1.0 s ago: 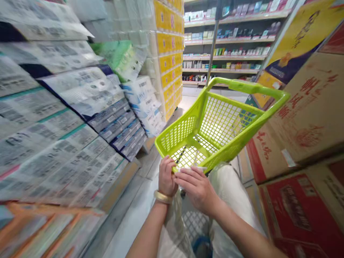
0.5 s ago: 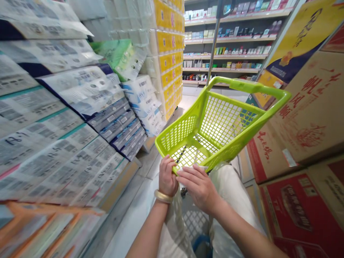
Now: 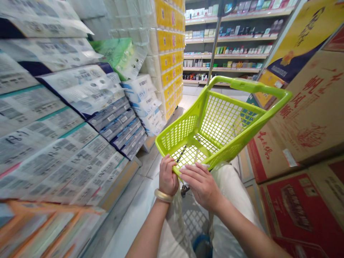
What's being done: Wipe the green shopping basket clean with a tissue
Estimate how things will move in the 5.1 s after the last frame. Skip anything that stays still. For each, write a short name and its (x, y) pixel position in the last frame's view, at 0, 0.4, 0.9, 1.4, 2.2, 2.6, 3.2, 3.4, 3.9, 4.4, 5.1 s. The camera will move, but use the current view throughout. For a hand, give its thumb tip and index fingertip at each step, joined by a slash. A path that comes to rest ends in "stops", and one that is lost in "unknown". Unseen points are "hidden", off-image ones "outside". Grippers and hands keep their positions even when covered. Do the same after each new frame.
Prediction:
white tissue: (197, 167) (202, 159) (202, 159) (205, 157) (200, 164) (197, 166) (196, 166) (210, 154) (210, 154) (212, 152) (209, 156)
right hand: (190, 180)/(179, 175) (200, 167)/(192, 161) (199, 168)/(190, 162) (202, 165)/(194, 158) (197, 172)/(187, 167) (195, 174)/(184, 168) (192, 179)/(181, 174) (208, 160)/(200, 154) (209, 160)/(201, 154) (210, 158)/(202, 153) (207, 164)/(199, 159)

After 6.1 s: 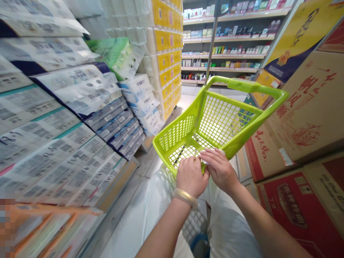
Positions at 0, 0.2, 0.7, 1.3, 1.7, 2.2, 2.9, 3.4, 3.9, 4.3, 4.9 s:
white tissue: (211, 153) (222, 144) (220, 144) (208, 151) (221, 140) (223, 136) (212, 140) (214, 139) (214, 138) (221, 136) (216, 137)
left hand: (205, 167)/(202, 162) (203, 168)/(202, 163) (198, 166)/(197, 165) (193, 164)/(192, 163) (190, 160)/(188, 160) (182, 154)/(179, 155) stops
right hand: (209, 161)/(200, 156) (219, 150)/(211, 144) (217, 149)/(209, 144) (206, 155)/(198, 151) (217, 145)/(210, 140) (218, 139)/(211, 135) (204, 144)/(197, 141) (209, 143)/(202, 139) (209, 142)/(202, 138) (217, 139)/(210, 134) (211, 142)/(204, 137)

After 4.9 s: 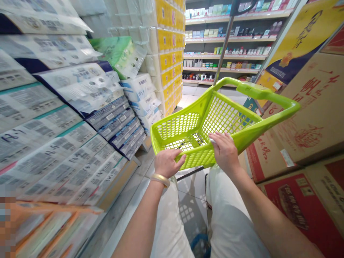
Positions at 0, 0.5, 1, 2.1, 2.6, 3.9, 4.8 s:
white tissue: (218, 138) (215, 139) (219, 136) (213, 139) (220, 138) (226, 133) (210, 143)
left hand: (184, 155)/(181, 156) (185, 155)/(181, 156) (184, 155)/(181, 156) (193, 153)/(192, 148) (190, 153)/(189, 148) stops
right hand: (213, 142)/(206, 138) (210, 143)/(203, 139) (216, 141)/(209, 136) (209, 142)/(202, 139) (214, 142)/(205, 138) (223, 136)/(214, 132) (202, 148)/(194, 145)

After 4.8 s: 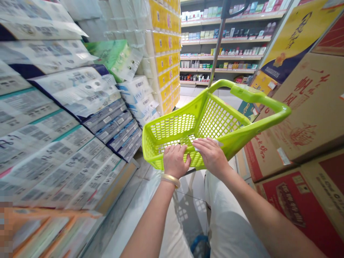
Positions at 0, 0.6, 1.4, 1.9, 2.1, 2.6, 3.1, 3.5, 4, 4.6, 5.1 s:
green plastic shopping cart: (196, 134) (196, 134) (196, 134) (196, 133) (196, 133) (195, 134) (196, 132) (196, 133) (190, 135) (181, 138) (183, 137)
white tissue: (206, 143) (208, 142) (211, 141) (213, 138) (204, 144) (213, 136) (237, 126) (242, 125) (229, 131) (231, 126) (230, 126)
left hand: (188, 155)/(187, 150) (188, 154)/(187, 150) (188, 155)/(187, 149) (188, 154)/(188, 149) (188, 154)/(188, 149) (189, 152)/(189, 146) (190, 149)/(189, 145) (187, 148)/(186, 144) (180, 151)/(178, 149) (173, 157)/(171, 153) (173, 156)/(171, 153)
right hand: (199, 149)/(191, 146) (204, 147)/(195, 143) (205, 145)/(197, 141) (208, 143)/(199, 138) (199, 149)/(189, 145) (209, 139)/(201, 136) (233, 129)/(227, 125) (241, 128)/(233, 123) (228, 134)/(219, 130) (229, 130)/(220, 125) (232, 131)/(222, 125)

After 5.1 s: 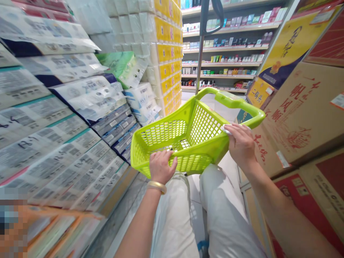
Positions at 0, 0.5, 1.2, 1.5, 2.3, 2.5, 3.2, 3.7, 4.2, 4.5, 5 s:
green plastic shopping cart: (185, 139) (186, 139) (186, 138) (186, 138) (186, 137) (187, 136) (187, 133) (188, 130) (184, 131) (180, 132) (174, 135)
white tissue: (228, 129) (230, 130) (233, 128) (226, 133) (237, 125) (236, 124) (225, 129) (241, 122) (231, 131) (218, 137) (215, 144)
left hand: (175, 157)/(174, 154) (196, 154)/(194, 141) (195, 155)/(194, 146) (194, 155)/(194, 146) (192, 153)/(192, 144) (189, 150)/(190, 142) (176, 136)/(175, 143) (175, 134)/(175, 141) (168, 134)/(168, 141) (161, 134)/(162, 140) (158, 137)/(161, 133)
right hand: (230, 133)/(221, 128) (225, 135)/(216, 131) (227, 133)/(219, 127) (219, 139)/(209, 135) (237, 126)/(229, 125) (237, 125)/(230, 124) (225, 131)/(216, 129) (242, 123)/(235, 122) (233, 133)/(226, 130) (221, 139)/(213, 135) (216, 144)/(208, 141)

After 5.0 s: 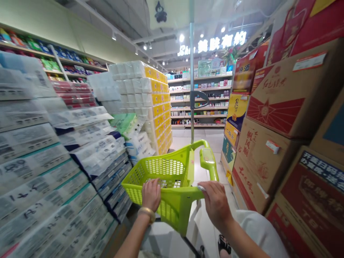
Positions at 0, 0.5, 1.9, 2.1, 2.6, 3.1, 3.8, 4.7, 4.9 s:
green plastic shopping cart: (172, 181) (173, 203) (179, 251) (181, 254) (181, 257) stops
white tissue: (203, 188) (210, 225) outside outside outside outside outside outside outside
left hand: (158, 185)/(161, 180) (194, 224)/(191, 213) outside outside outside outside outside outside outside
right hand: (204, 188)/(198, 186) (210, 225)/(200, 224) outside outside outside outside outside outside outside

